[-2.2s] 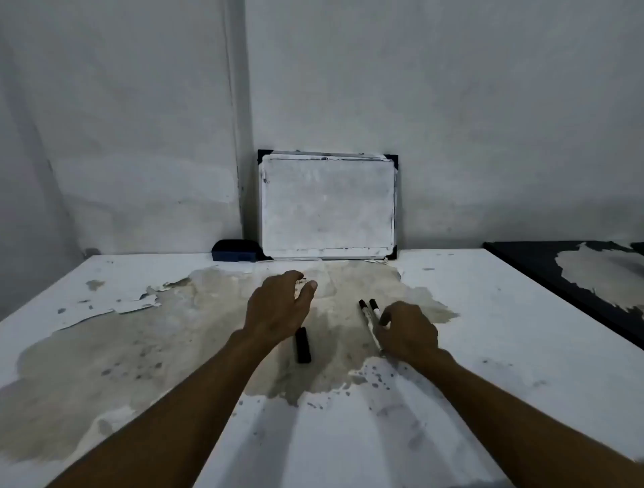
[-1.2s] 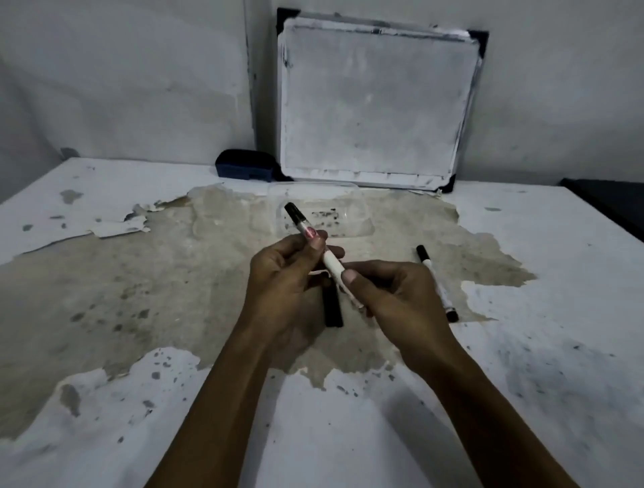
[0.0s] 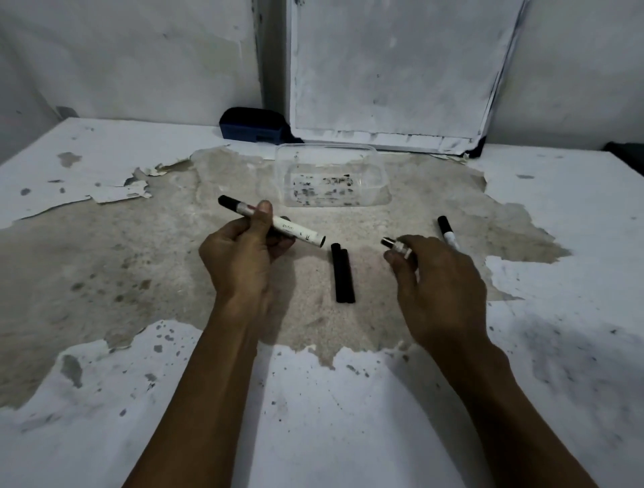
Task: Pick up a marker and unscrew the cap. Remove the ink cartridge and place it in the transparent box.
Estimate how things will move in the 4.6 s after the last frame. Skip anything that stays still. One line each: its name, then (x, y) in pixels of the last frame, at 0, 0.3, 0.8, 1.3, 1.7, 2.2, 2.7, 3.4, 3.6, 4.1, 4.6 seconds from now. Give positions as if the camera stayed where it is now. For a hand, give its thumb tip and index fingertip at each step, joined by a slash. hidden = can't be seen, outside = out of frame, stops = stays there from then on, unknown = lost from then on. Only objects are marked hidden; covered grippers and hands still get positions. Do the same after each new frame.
white marker with red label: (273, 221) (266, 216) (260, 217) (259, 212) (248, 207) (229, 217) (228, 215) (238, 214) stops
ink-stained white end plug: (397, 248) (404, 262) stops
dark used ink cartridge: hidden hidden hidden (302, 251) (311, 243) (304, 232) (322, 219) (321, 184) stops
left hand: (268, 205)/(278, 218) (265, 201)/(269, 211) (269, 204)/(261, 208) (265, 198)/(254, 201) (247, 195)/(241, 199) (221, 202)/(225, 212) (221, 200)/(230, 211) (229, 199)/(240, 210) (231, 199)/(242, 208) (237, 198)/(249, 208) (233, 202)/(248, 215)
right hand: (390, 244)/(394, 240) (402, 259)/(409, 269) (402, 261)/(406, 265) (401, 262)/(408, 245) (396, 265)/(411, 240) (295, 236)/(301, 210) (328, 217)/(330, 212) (335, 170)/(333, 159) (332, 173)/(330, 158) (325, 230)/(346, 223) (314, 241)/(341, 233)

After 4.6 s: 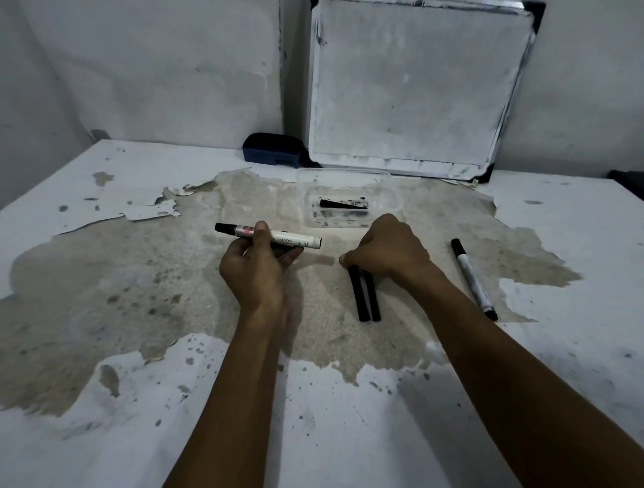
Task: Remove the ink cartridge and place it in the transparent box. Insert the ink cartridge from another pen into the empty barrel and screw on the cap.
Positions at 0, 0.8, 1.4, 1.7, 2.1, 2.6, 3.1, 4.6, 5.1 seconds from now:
white marker with red label: (269, 235) (259, 226) (262, 225) (268, 226) (292, 233) (316, 241) (318, 242) (428, 260) (437, 297)
ink-stained white end plug: (420, 283) (420, 283) (420, 283) (420, 283) (420, 283) (389, 256) (365, 254) hidden hidden
straight black ink cartridge: (359, 294) (325, 194) (314, 213) (307, 216) hidden hidden hidden hidden hidden
left hand: (261, 223)/(274, 235) (251, 221)/(262, 223) (256, 218)/(268, 221) (261, 220)/(275, 221) (280, 223)/(293, 228) (298, 225)/(310, 233) (306, 224)/(317, 232) (341, 232)/(344, 232) (327, 230)/(327, 234)
right hand: (334, 261)/(359, 254) (368, 178)/(359, 178) (332, 207)/(339, 195) (309, 225)/(307, 217) (396, 265)/(405, 249) (393, 264)/(393, 246) (366, 265)/(364, 246) (403, 274)/(413, 272) (403, 294)/(423, 310)

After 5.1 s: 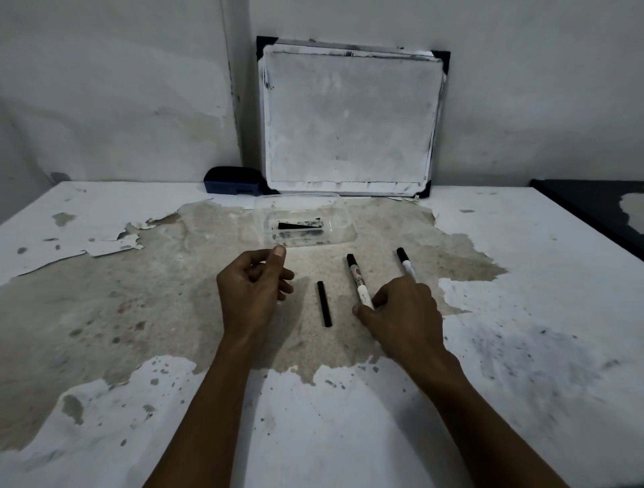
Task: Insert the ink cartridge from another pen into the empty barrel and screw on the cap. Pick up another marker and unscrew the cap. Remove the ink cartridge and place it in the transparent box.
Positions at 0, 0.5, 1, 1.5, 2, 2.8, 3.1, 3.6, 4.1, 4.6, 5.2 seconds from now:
pale grey marker with black cap: (410, 271) (410, 271) (418, 253) (435, 325) (408, 337) (413, 342) (397, 329) (397, 317) (404, 327) (416, 309) (406, 237)
black end plug: hidden hidden hidden hidden (312, 293) (282, 320) (277, 326) stops
slightly bent black ink cartridge: hidden hidden hidden hidden hidden hidden hidden hidden (347, 345) (329, 310) (298, 224)
left hand: (278, 248)/(280, 251) (274, 246)/(278, 253) (293, 249)/(294, 242) (369, 243)/(383, 228) (313, 261)/(300, 303) (283, 315)/(277, 298) (296, 320)/(294, 315) (305, 329)/(309, 321) (344, 352)/(339, 331) (311, 315)/(317, 310) (288, 221)/(285, 217)
right hand: (353, 299)/(371, 312) (403, 281)/(425, 279) (416, 258)/(421, 257) (373, 274)/(351, 282) (351, 332)/(344, 324) (369, 340)/(352, 319) (373, 338)/(349, 331) (374, 325)/(349, 326) (381, 334)/(351, 328) (383, 315)/(362, 301) (383, 253)/(376, 235)

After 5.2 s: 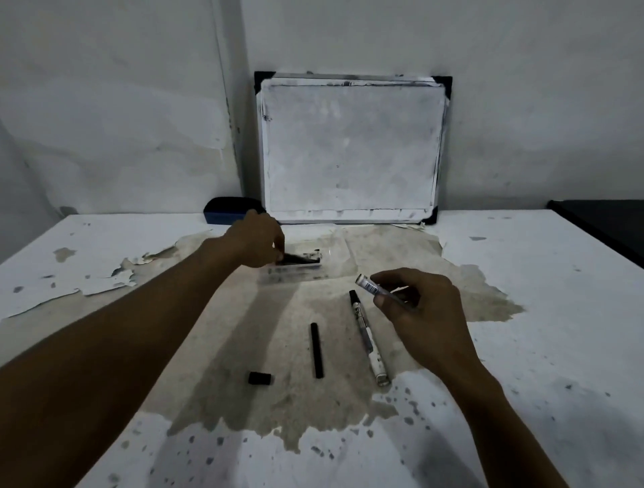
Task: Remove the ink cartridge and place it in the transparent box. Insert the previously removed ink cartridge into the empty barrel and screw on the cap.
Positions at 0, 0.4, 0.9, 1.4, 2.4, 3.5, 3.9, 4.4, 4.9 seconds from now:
pale grey marker with black cap: (390, 296) (397, 296) (390, 333) (379, 339) (385, 377) (360, 383) (361, 381) (370, 307) (413, 312)
black end plug: (261, 378) (261, 378) (261, 378) (261, 378) (261, 378) (311, 362) (314, 368) (365, 368) (409, 368)
straight black ink cartridge: (316, 350) (316, 350) (317, 350) (327, 285) hidden hidden hidden hidden hidden
left hand: (284, 255)/(281, 250) (283, 262)/(282, 252) (334, 336)/(299, 330) (313, 274)/(326, 280) (293, 337)/(292, 315) (309, 364)/(321, 344) (324, 360)/(326, 369) (315, 325)/(321, 323) (333, 332)/(326, 304)
right hand: (378, 296)/(371, 277) (386, 297)/(380, 278) (381, 334)/(371, 313) (378, 344)/(370, 316) (376, 353)/(367, 326) (344, 380)/(329, 352) (347, 380)/(328, 352) (390, 337)/(408, 322) (401, 297)/(397, 320)

